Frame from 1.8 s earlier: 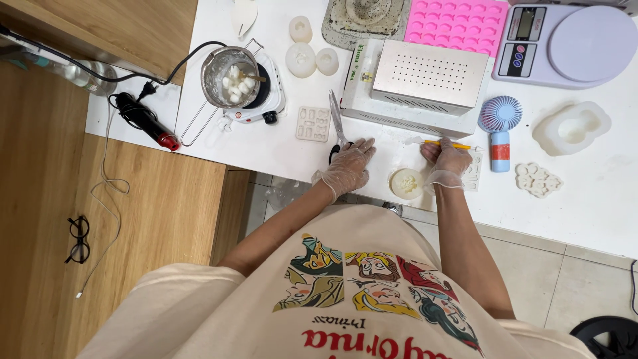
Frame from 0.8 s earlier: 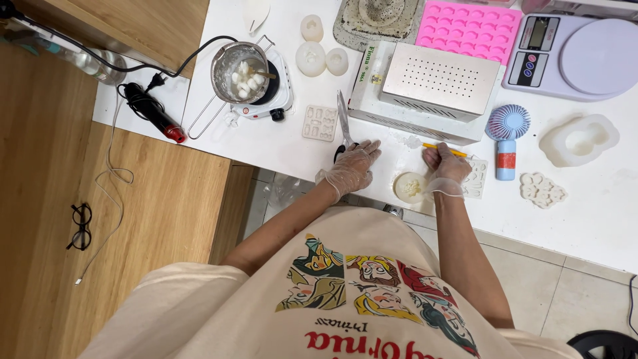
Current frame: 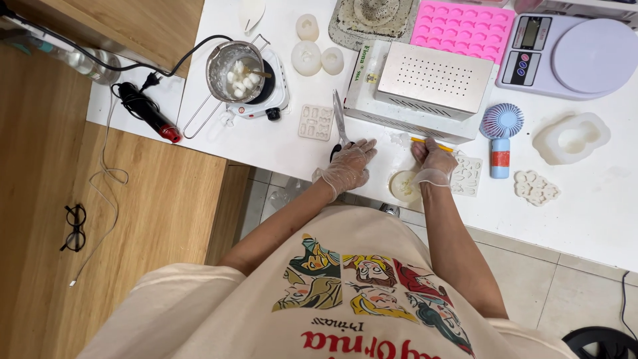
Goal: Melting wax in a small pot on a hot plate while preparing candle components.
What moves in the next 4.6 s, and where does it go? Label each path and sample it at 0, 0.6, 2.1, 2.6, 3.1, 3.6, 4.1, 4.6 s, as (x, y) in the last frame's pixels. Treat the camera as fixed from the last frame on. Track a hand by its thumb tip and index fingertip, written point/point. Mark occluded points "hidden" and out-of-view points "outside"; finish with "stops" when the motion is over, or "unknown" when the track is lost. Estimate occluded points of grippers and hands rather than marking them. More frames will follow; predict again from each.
yellow-handled scraper tool: (431, 145) (437, 149) (436, 146) (441, 148) (443, 154) (444, 150) (456, 151) (449, 156)
left hand: (364, 171)/(374, 150) (375, 160)/(382, 137) (388, 151)/(401, 139) (392, 148)/(400, 137) (409, 151)/(406, 136) (405, 142)/(401, 137) (374, 124)/(371, 126) (237, 61)/(234, 54)
right hand: (429, 139)/(428, 141) (436, 143)/(433, 145) (437, 138)/(435, 141) (442, 138)/(443, 141) (444, 144)/(445, 149) (446, 140)/(445, 144) (464, 145)/(456, 147) (456, 151)/(451, 152)

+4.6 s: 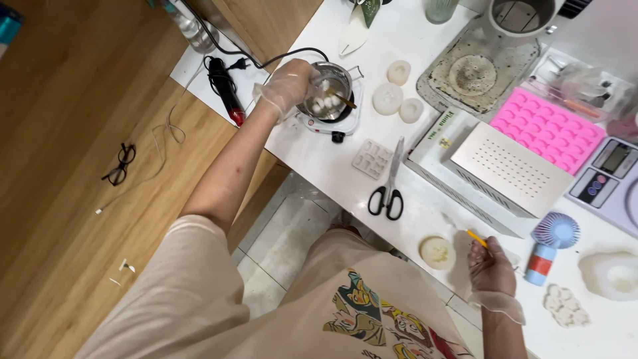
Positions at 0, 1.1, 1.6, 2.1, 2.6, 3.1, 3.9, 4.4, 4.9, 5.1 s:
yellow-handled scraper tool: (483, 243) (466, 223) (472, 218) (467, 219) (472, 207) (482, 215) (467, 223) (474, 227) (498, 252) (504, 254)
left hand: (320, 88)/(320, 81) (429, 208)/(427, 188) (434, 208)/(437, 193) (431, 206)/(429, 203) (414, 176)/(408, 174) (302, 77)/(309, 72) (421, 205)/(424, 191) (427, 214)/(426, 197) (438, 210)/(416, 199) (434, 205)/(419, 203)
right hand: (493, 241)/(488, 240) (469, 220)/(465, 218) (475, 216)/(471, 214) (469, 216)/(464, 213) (474, 204)/(467, 199) (493, 220)/(486, 214) (467, 218)/(463, 215) (477, 224)/(472, 221) (506, 253)/(500, 247) (511, 256)/(505, 250)

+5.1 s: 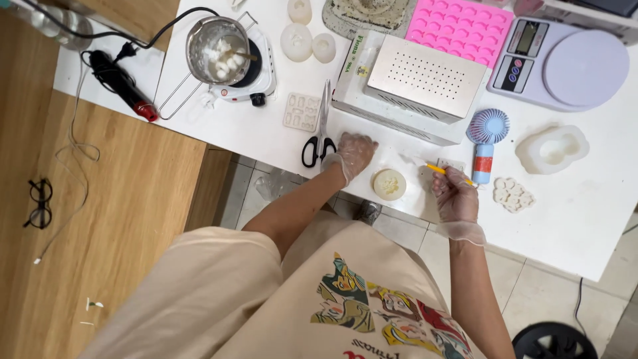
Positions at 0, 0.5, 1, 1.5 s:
yellow-handled scraper tool: (446, 173) (475, 176) (415, 151) (355, 154)
left hand: (376, 148)/(362, 150) (345, 123)/(345, 133) (223, 38)/(228, 45) (158, 79)/(155, 64)
right hand: (452, 172)/(446, 168) (483, 176)/(474, 172) (420, 148)/(410, 146) (344, 153)/(357, 169)

